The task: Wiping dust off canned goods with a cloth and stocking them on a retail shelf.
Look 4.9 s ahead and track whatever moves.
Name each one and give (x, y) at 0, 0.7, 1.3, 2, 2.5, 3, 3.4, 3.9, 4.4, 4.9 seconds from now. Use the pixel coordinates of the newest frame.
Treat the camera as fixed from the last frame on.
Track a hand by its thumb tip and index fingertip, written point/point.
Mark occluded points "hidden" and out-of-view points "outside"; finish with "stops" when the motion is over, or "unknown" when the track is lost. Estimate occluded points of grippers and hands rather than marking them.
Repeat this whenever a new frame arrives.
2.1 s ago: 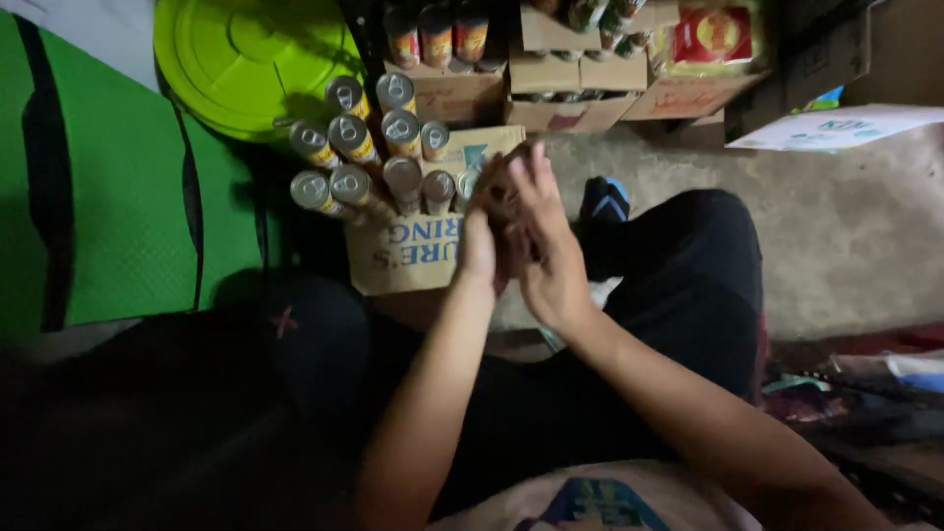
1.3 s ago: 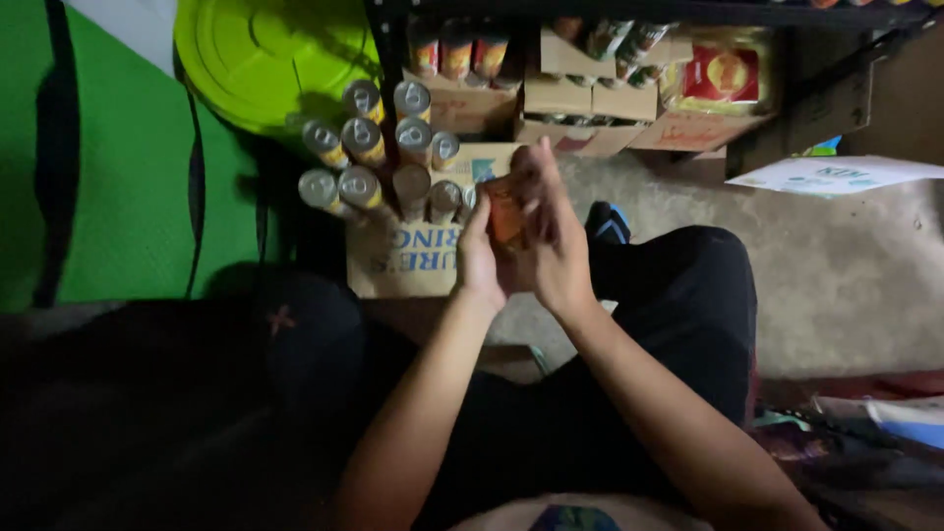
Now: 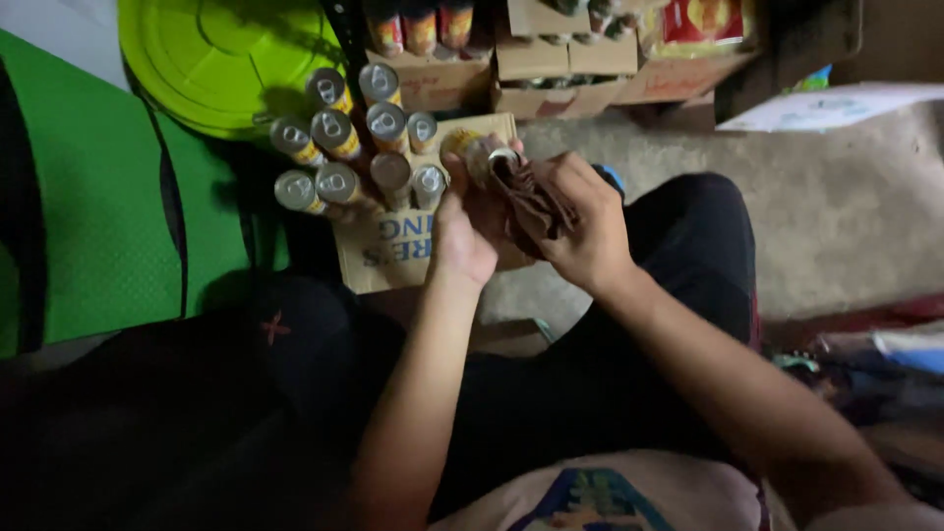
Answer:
brown cloth: (534, 202) (564, 210) (567, 199) (577, 213) (625, 215) (724, 118) outside outside outside outside
small yellow-label can: (478, 156) (472, 148) (514, 167) (525, 175) (566, 178) (708, 52) outside outside outside hidden
small yellow-label can: (422, 133) (422, 133) (422, 133) (422, 133) (422, 133) (422, 133) (422, 133) (422, 133) (422, 133) (461, 127)
left hand: (446, 154)/(499, 140) (508, 164)/(461, 122) (537, 196)/(533, 141) (545, 195)/(530, 135) (566, 170)/(555, 142) (709, 86)/(685, 22) outside outside outside (504, 96)/(511, 93)
right hand: (524, 207)/(523, 197) (541, 194)/(557, 173) (559, 168)/(566, 173) (562, 216)/(582, 199) (577, 198)/(606, 162) (688, 108)/(722, 70) outside outside outside outside

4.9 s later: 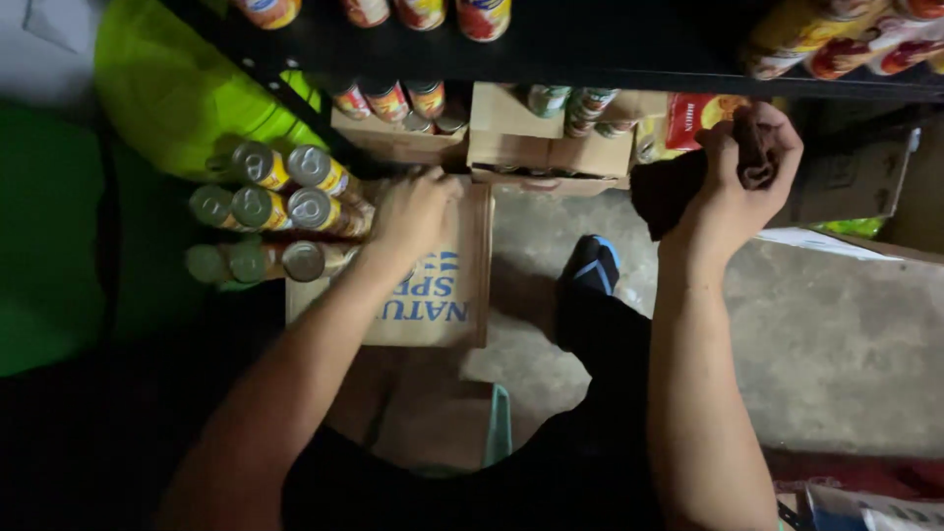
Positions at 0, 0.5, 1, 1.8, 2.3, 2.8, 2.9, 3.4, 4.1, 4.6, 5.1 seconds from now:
brown cloth: (693, 177) (655, 188) (559, 187) (414, 329) (405, 322) (487, 307) (448, 328) (429, 327) (385, 358) (435, 365) (465, 424)
small yellow-label can: (397, 228) (430, 236) (472, 248) hidden hidden (463, 323) (444, 321) (431, 325) (429, 271) (418, 346) (423, 328)
left hand: (444, 200)/(454, 198) (415, 190)/(414, 204) (462, 263)/(460, 216) (431, 292)/(451, 291) (439, 279)/(461, 271) (442, 300)/(471, 283) (433, 294)/(463, 276) (416, 292)/(463, 291) (410, 279)/(446, 275) (412, 305)/(436, 266) (440, 325)/(464, 321)
right hand: (719, 127)/(769, 110) (715, 136)/(705, 146) (581, 165)/(580, 163) (434, 371)/(404, 286) (433, 354)/(395, 276) (473, 333)/(503, 276) (460, 361)/(470, 294) (429, 357)/(428, 295) (419, 405)/(400, 332) (449, 385)/(443, 321) (458, 383)/(476, 382)

